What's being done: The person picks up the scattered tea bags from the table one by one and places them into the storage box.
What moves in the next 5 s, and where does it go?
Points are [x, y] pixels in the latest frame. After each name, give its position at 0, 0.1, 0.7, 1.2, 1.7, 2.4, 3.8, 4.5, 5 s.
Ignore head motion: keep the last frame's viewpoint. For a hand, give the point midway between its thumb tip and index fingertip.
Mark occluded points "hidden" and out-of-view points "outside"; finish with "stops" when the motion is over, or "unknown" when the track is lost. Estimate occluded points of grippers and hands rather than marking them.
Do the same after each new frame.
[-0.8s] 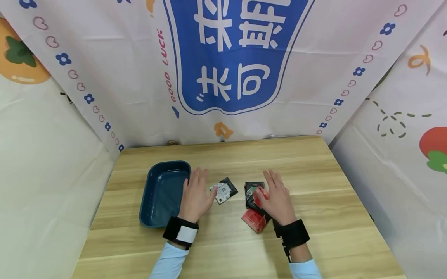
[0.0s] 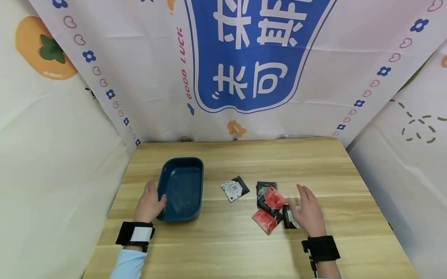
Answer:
white and black tea bag: [291, 217] [291, 217] [292, 216] [293, 216] [297, 218] [290, 201] [263, 188] [257, 186] [251, 185]
left hand: [152, 188] [150, 190] [153, 197] [153, 200] stops
right hand: [287, 193] [287, 194] [288, 210] [288, 212] [296, 209] [287, 195] [262, 183] [257, 181] [250, 179]

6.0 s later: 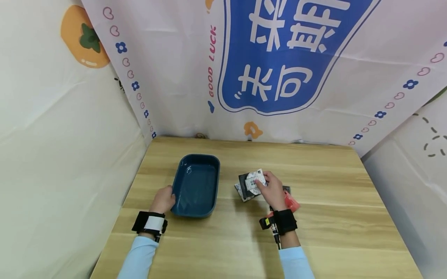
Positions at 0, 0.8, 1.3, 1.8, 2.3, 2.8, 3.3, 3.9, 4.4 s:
white and black tea bag: [252, 183] [248, 183] [242, 182] [238, 181] [234, 179] [224, 181] [215, 181] [205, 185] [200, 190]
right hand: [251, 177] [246, 178] [241, 176] [237, 174] [232, 173] [221, 175] [212, 175] [201, 180] [197, 183]

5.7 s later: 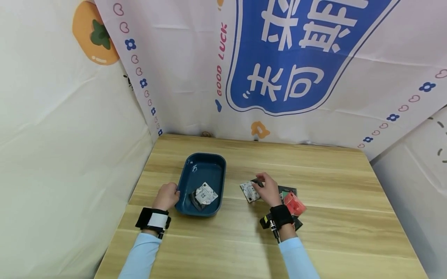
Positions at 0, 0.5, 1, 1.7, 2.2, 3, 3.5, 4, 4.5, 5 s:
white and black tea bag: [251, 191] [251, 189] [251, 189] [253, 188] [254, 189] [255, 191] [252, 192] [246, 192] [243, 190] [241, 191]
right hand: [248, 179] [250, 184] [250, 184] [249, 185] [250, 188] [252, 186] [250, 186] [246, 185] [242, 181] [241, 181]

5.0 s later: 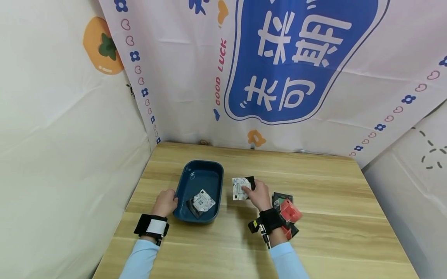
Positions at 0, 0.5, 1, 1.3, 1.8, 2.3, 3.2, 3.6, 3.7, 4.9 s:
white and black tea bag: [243, 188] [242, 187] [239, 186] [236, 186] [233, 185] [230, 184] [223, 184] [219, 184] [217, 184] [209, 190]
right hand: [238, 188] [237, 186] [235, 186] [232, 184] [228, 183] [225, 182] [218, 181] [215, 182] [214, 182] [207, 187]

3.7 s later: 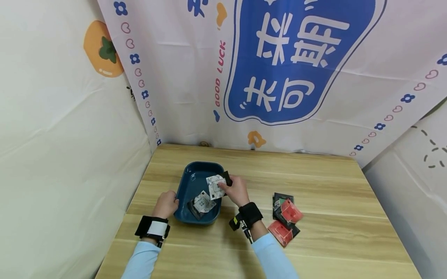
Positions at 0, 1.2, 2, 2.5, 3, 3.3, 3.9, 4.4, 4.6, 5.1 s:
white and black tea bag: [218, 185] [210, 191] [202, 207] stops
red and black tea bag: [289, 212] [289, 212] [289, 212] [289, 212] [289, 212] [291, 210] [292, 209] [295, 209] [297, 208] [295, 205]
right hand: [214, 183] [208, 188] [222, 183] [262, 188] [289, 204] [288, 208] [287, 212] [290, 209] [291, 207] [290, 203]

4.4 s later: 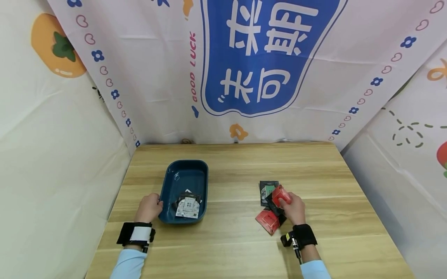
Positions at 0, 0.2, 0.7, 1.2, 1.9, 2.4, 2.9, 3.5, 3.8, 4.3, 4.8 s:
red and black tea bag: [279, 198] [280, 197] [277, 195] [269, 190] [254, 186] [247, 185] [241, 185] [236, 185] [235, 184] [230, 184] [226, 182]
right hand: [275, 198] [276, 196] [275, 192] [265, 187] [251, 183] [244, 182] [238, 181] [234, 180] [233, 179] [228, 178] [224, 177]

